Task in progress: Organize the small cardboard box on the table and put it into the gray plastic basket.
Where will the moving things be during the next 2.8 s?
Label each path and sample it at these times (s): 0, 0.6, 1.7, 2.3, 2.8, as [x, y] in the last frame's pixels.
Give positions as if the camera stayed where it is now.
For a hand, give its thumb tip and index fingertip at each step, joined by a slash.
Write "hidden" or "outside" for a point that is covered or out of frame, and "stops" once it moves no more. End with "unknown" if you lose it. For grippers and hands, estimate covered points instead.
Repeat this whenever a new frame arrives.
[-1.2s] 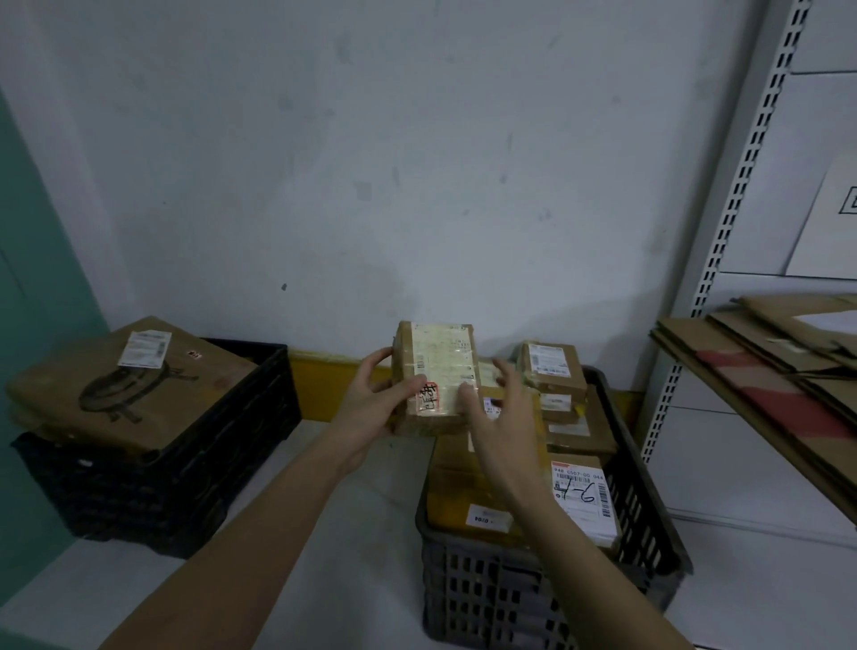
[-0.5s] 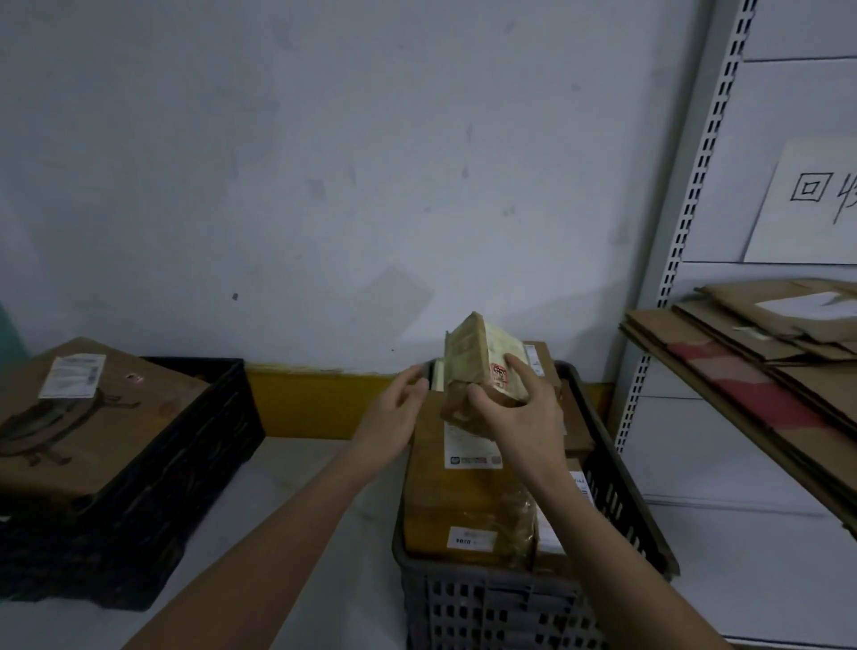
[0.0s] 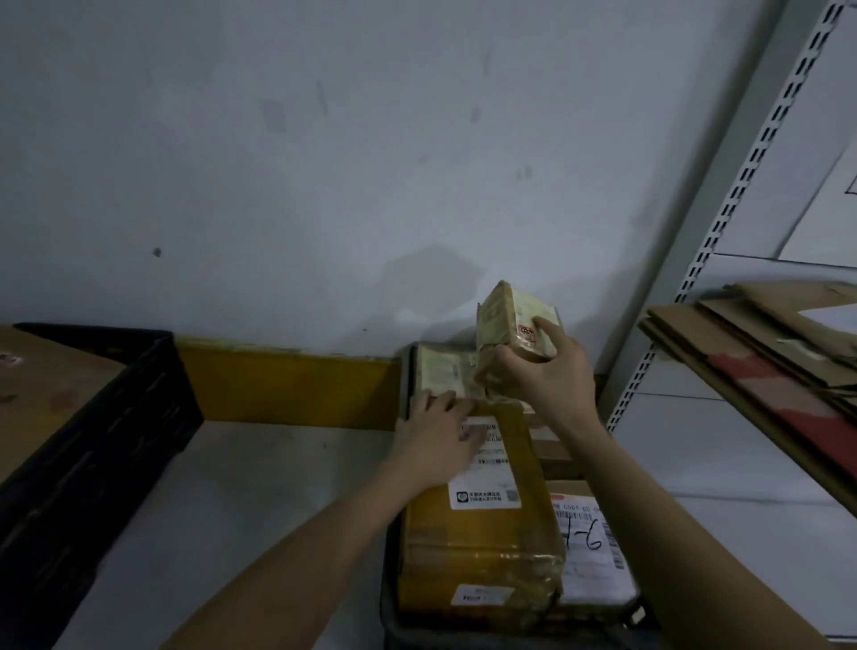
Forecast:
small cardboard box with pale yellow label and red stamp: [516, 335] [448, 346] [466, 355] stops
left hand: [485, 425]/[476, 397] [482, 428]/[471, 397] [479, 375]/[459, 333] [560, 464]/[531, 412] [502, 422]/[496, 415]
right hand: [497, 347]/[536, 317] [423, 357]/[451, 343] [554, 417]/[543, 410] [532, 491]/[519, 490] [522, 439]/[506, 414]

